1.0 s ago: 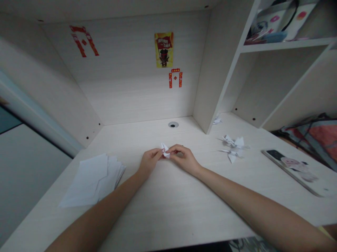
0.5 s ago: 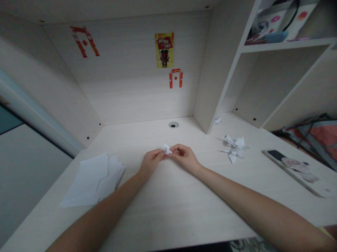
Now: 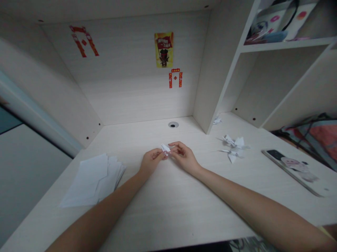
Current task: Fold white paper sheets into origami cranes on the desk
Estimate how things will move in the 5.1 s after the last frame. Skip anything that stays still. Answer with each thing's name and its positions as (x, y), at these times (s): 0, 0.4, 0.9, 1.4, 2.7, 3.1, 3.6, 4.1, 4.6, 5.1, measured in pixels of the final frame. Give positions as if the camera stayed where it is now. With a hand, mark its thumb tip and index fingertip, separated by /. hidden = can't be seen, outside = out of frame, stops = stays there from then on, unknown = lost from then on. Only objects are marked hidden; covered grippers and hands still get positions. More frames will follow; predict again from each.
left hand: (167, 153)/(168, 155) (168, 154)/(167, 157) (169, 153)/(169, 157) (168, 153)/(169, 157) (168, 155)/(169, 155) (169, 155)/(168, 155) (169, 156)/(167, 154) (167, 154)/(167, 152) (164, 152)/(167, 149) (166, 153)/(168, 152)
right hand: (170, 153)/(169, 146) (170, 153)/(167, 152) (170, 153)/(168, 154) (170, 153)/(168, 153) (172, 154)/(168, 150) (172, 154)/(171, 152) stops

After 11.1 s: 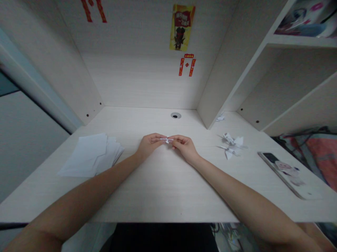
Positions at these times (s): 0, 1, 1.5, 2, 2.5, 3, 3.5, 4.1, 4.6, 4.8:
left hand: (166, 141)/(166, 139) (164, 138)/(166, 137) (166, 140)/(165, 138) (165, 139)/(164, 138) (166, 141)/(164, 133) (166, 140)/(163, 131) (167, 141)/(164, 133) (166, 141)/(165, 135) (164, 141)/(163, 131) (168, 144)/(168, 138)
right hand: (170, 141)/(168, 139) (171, 140)/(168, 138) (170, 141)/(168, 138) (170, 141)/(167, 138) (170, 141)/(173, 138) (169, 143)/(175, 140) (168, 143)/(168, 138) (167, 144)/(167, 140) stops

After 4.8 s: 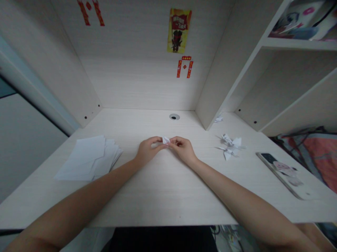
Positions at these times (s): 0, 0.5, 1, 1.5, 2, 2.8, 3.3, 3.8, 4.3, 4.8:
right hand: (167, 144)/(167, 143) (168, 143)/(166, 143) (167, 143)/(167, 139) (168, 143)/(168, 143) (171, 141)/(167, 136) (172, 139)/(169, 141) (173, 140)/(170, 142) (174, 138)/(172, 139) (175, 137)/(173, 138) (176, 136)/(171, 134)

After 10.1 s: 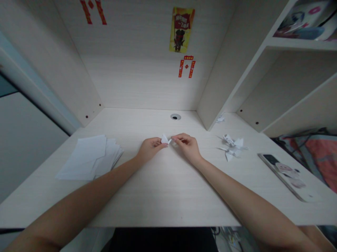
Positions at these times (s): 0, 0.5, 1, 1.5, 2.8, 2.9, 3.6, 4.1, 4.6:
left hand: (168, 145)/(168, 145) (169, 147)/(168, 147) (167, 144)/(166, 145) (165, 140)/(165, 139) (161, 139)/(162, 141) (161, 139)/(162, 141) stops
right hand: (174, 138)/(173, 139) (173, 139)/(171, 141) (173, 139)/(172, 134) (170, 141)/(173, 146) (166, 148)/(168, 146) (167, 149)/(168, 148) (171, 141)/(173, 145) (170, 143)/(172, 146) (170, 142)/(174, 149)

